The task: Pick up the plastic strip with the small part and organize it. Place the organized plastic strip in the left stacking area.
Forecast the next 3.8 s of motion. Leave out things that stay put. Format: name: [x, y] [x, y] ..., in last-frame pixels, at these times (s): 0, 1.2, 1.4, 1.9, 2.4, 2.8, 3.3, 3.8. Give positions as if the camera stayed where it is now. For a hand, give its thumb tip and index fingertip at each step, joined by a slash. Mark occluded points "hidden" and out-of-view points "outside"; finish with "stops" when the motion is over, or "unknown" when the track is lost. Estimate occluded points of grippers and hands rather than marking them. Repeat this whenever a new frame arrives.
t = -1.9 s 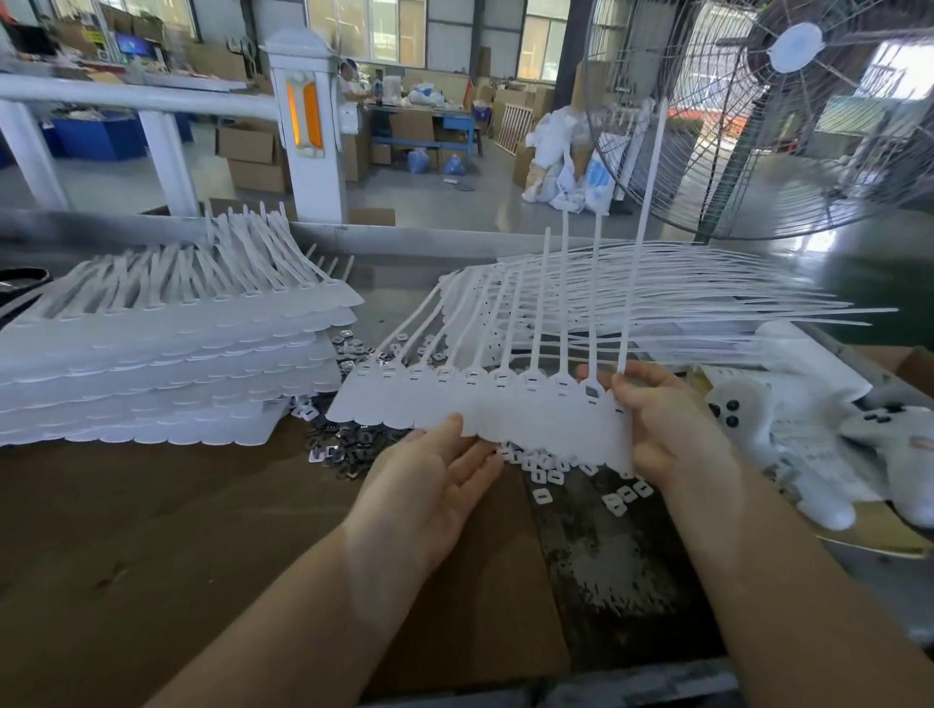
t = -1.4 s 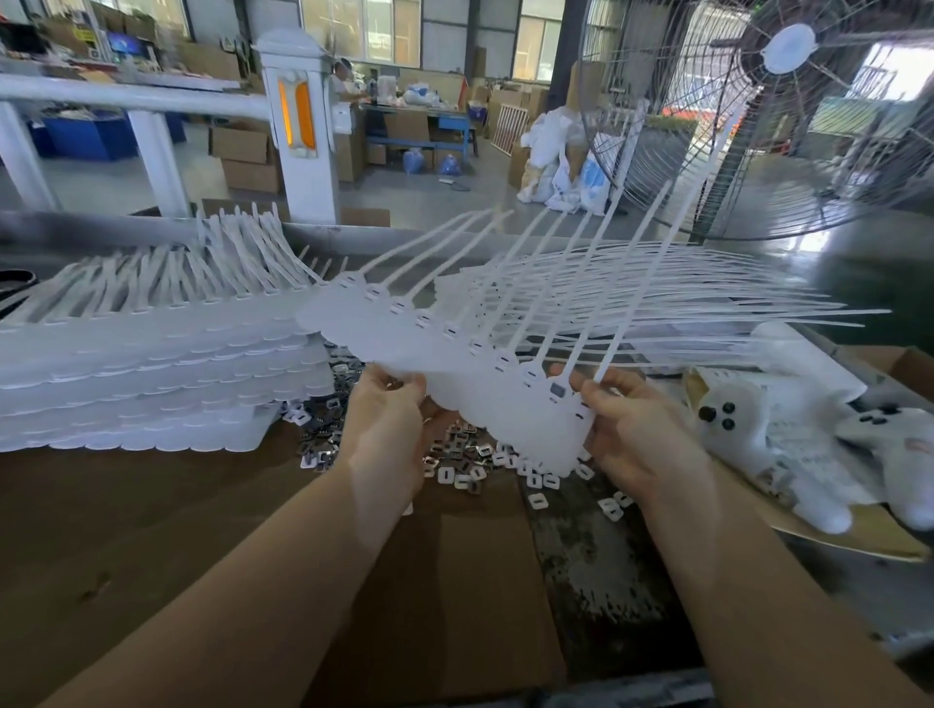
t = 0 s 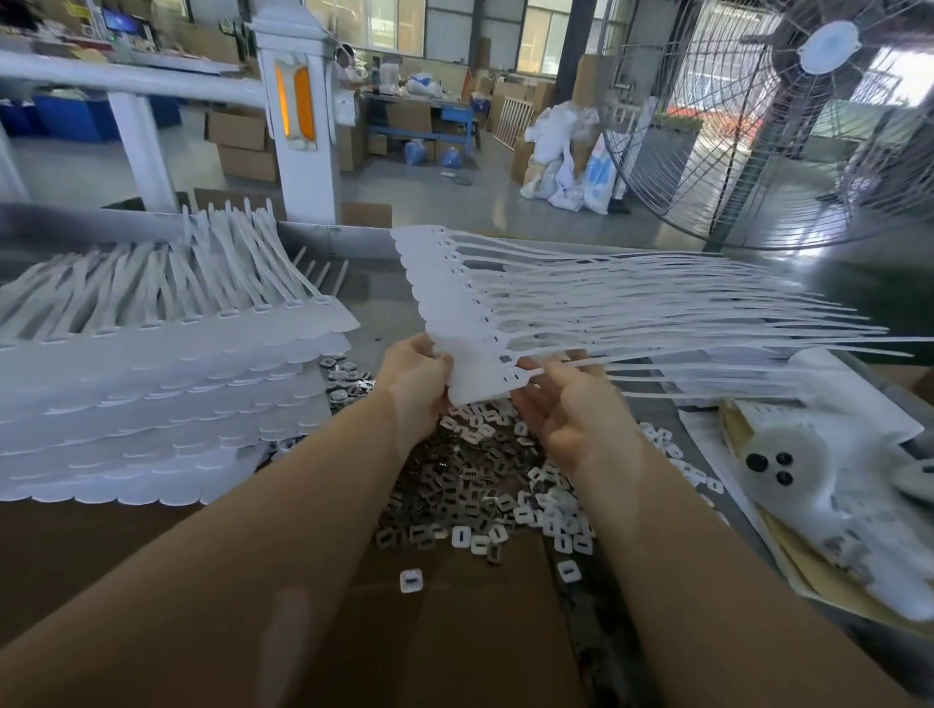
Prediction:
white plastic seal strip: [479, 309] [481, 292] [483, 272] [483, 237] [498, 291] [493, 334] stops
left hand: [446, 359]/[460, 345] [470, 363]/[449, 310] [478, 340]/[434, 284] [472, 315]/[430, 252] [477, 340]/[453, 294] [468, 386]/[466, 368] [444, 354]/[426, 338] [348, 337]/[331, 300]
right hand: [541, 360]/[547, 347] [537, 332]/[569, 295] [544, 309]/[576, 265] [551, 276]/[584, 229] [550, 322]/[583, 288] [531, 375]/[531, 362] unknown

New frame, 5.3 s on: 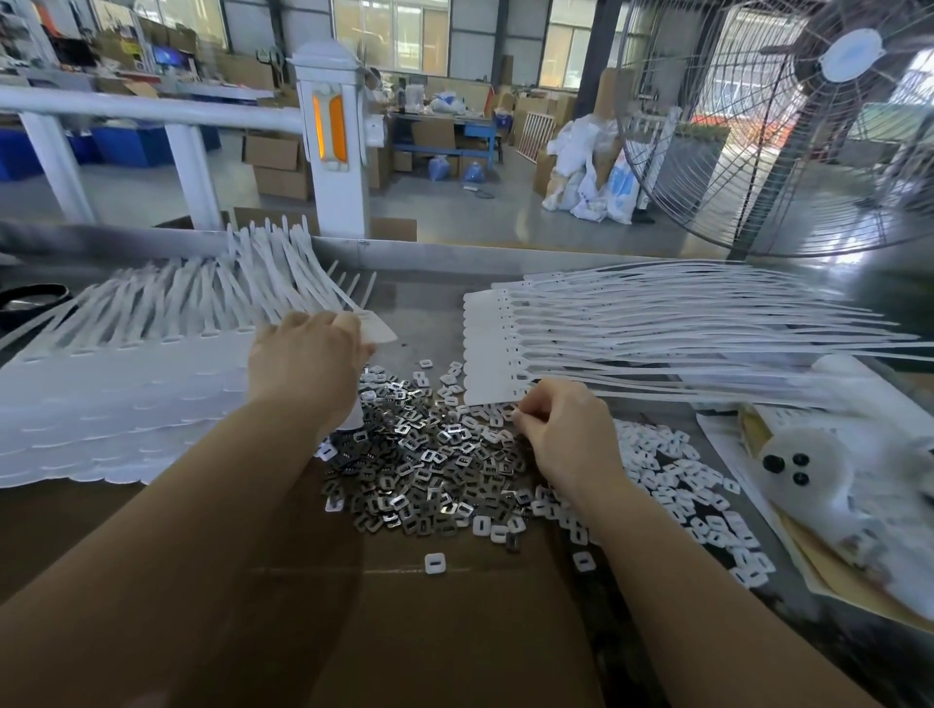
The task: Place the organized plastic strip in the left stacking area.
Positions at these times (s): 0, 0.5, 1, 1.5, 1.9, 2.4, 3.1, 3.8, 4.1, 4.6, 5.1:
left hand: [366, 327]/[347, 327] [498, 400]/[500, 395] [518, 391]/[519, 384] [515, 365]/[519, 366] [523, 363]/[521, 369] [522, 367]/[519, 369] [517, 382]/[523, 377] [507, 374]/[517, 370] [505, 368]/[526, 373] [503, 386]/[527, 384] [474, 344]/[472, 360]
right hand: [514, 407]/[516, 408] [506, 399]/[505, 393] [516, 387]/[512, 381] [538, 381]/[525, 376] [554, 389]/[536, 376] [552, 388]/[534, 378] [555, 391]/[534, 380] [557, 394]/[536, 383] [556, 396]/[535, 391] [554, 405]/[535, 394] [558, 404]/[537, 392]

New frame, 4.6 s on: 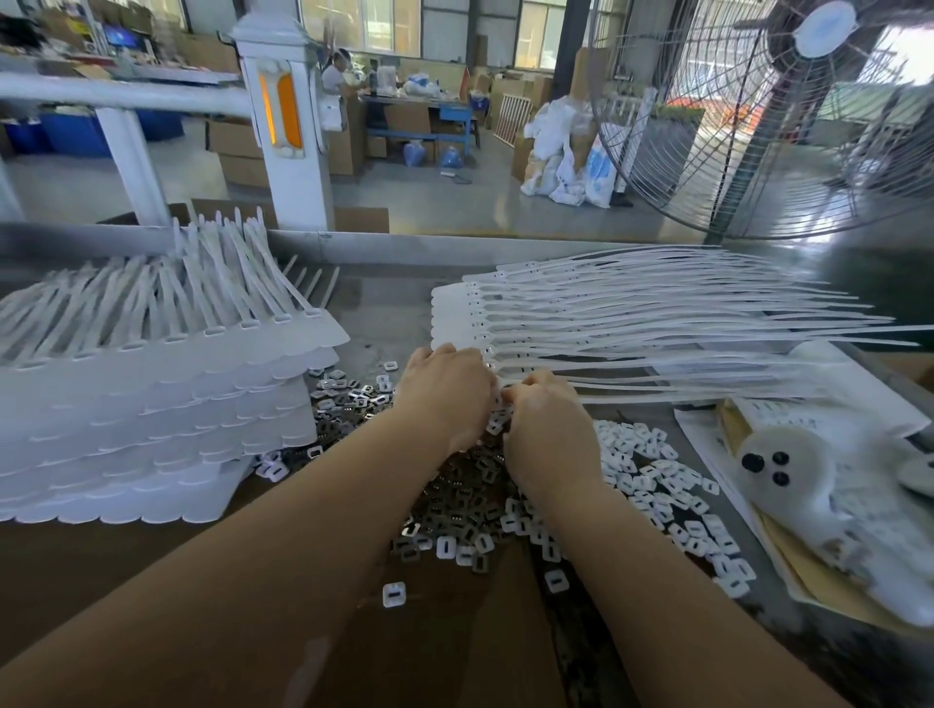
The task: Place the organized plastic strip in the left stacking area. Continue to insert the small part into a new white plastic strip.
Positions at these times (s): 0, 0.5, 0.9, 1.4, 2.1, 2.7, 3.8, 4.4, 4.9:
white plastic seal strip: [153, 342] [153, 342] [153, 342] [132, 345] [253, 446] [427, 398] [477, 437] [480, 439] [490, 440]
left hand: [471, 388]/[497, 384] [437, 345]/[436, 362] [325, 330]/[386, 344] [305, 325]/[343, 334] [476, 430]/[502, 467] [530, 501]/[542, 521] [435, 452]/[436, 421] [439, 457]/[437, 420] [466, 518]/[474, 513]
right hand: [524, 407]/[504, 395] [528, 406]/[506, 394] [531, 407]/[506, 399] [515, 411]/[491, 397] [478, 344]/[438, 388] [565, 394]/[569, 370] [617, 421]/[621, 404] [473, 432]/[464, 422] [475, 434]/[463, 428]

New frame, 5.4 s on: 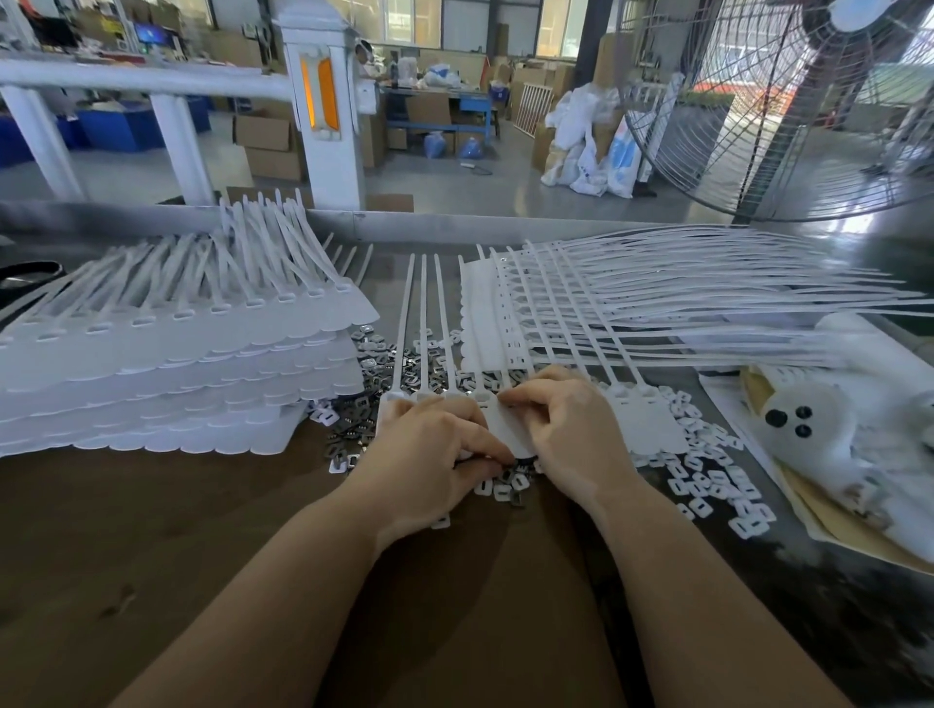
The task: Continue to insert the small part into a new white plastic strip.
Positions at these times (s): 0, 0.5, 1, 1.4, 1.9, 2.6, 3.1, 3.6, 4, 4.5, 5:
left hand: [511, 458]/[529, 452] [529, 478]/[529, 465] [535, 475]/[521, 470] [490, 422]/[482, 426] [397, 380]/[404, 380] [391, 383]/[390, 368] [401, 386]/[397, 377] [392, 387]/[395, 376] [389, 389]/[399, 373] [490, 479]/[504, 476] [534, 473]/[534, 470]

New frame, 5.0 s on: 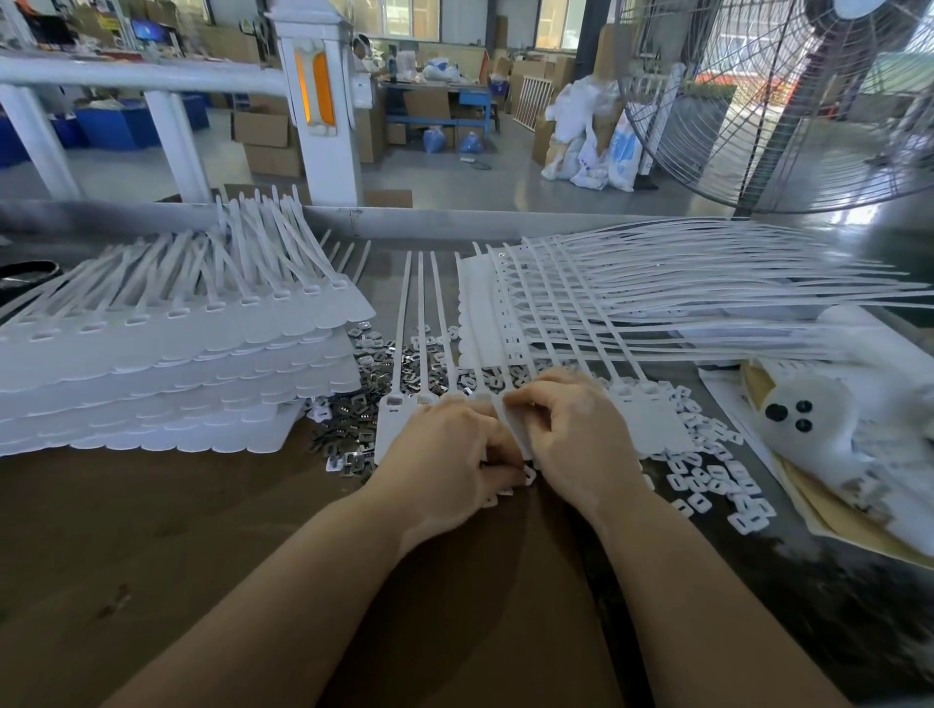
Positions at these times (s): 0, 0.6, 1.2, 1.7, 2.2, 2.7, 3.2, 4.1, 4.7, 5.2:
left hand: [532, 470]/[532, 466] [423, 378]/[430, 376] [426, 375]/[429, 378] [423, 380]/[435, 388] [414, 385]/[431, 384] [417, 388]/[437, 384] [455, 407]/[460, 394] [463, 408]/[473, 408] [466, 396]/[465, 406] [447, 387]/[464, 378]
right hand: [523, 400]/[506, 397] [522, 398]/[504, 395] [524, 400]/[504, 396] [522, 399]/[504, 397] [522, 401]/[502, 396] [521, 401]/[503, 395] [472, 442]/[461, 431] [482, 410]/[472, 414] [494, 396]/[476, 397] [500, 390]/[483, 387]

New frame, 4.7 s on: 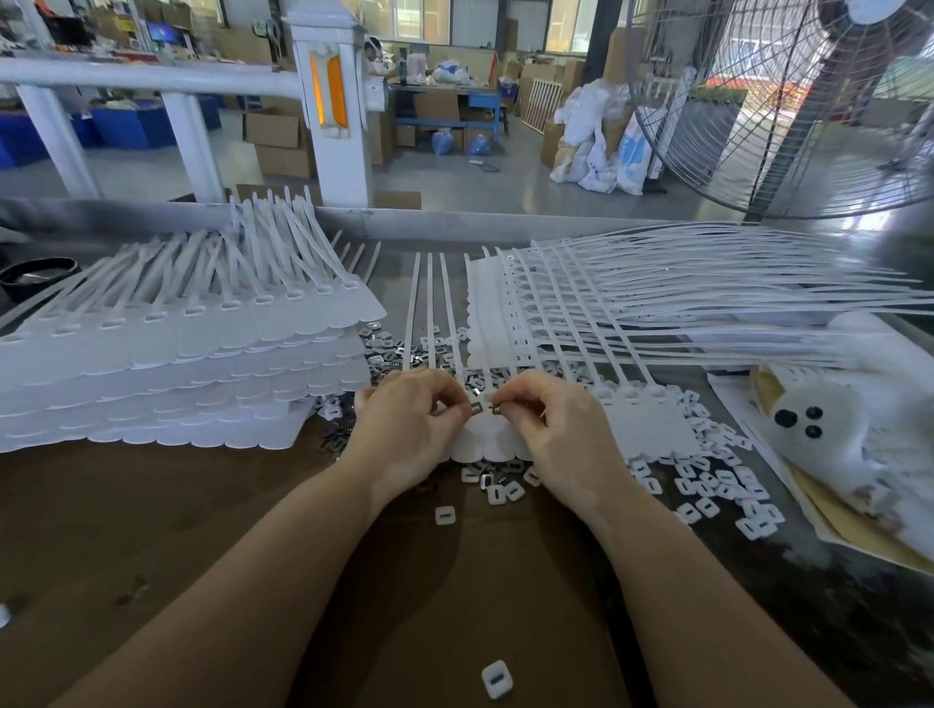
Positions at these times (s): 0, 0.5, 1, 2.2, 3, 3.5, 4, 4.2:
left hand: [476, 398]/[475, 407] [457, 388]/[473, 379] [457, 397]/[471, 390] [465, 385]/[474, 383] [461, 395]/[472, 382] [439, 388]/[458, 379] [452, 396]/[470, 385] [455, 398]/[471, 388]
right hand: [503, 398]/[486, 398] [509, 392]/[492, 388] [515, 397]/[502, 377] [514, 399]/[503, 394] [508, 405]/[502, 401] [510, 403]/[502, 394] [498, 382]/[490, 383] [487, 386]/[482, 393]

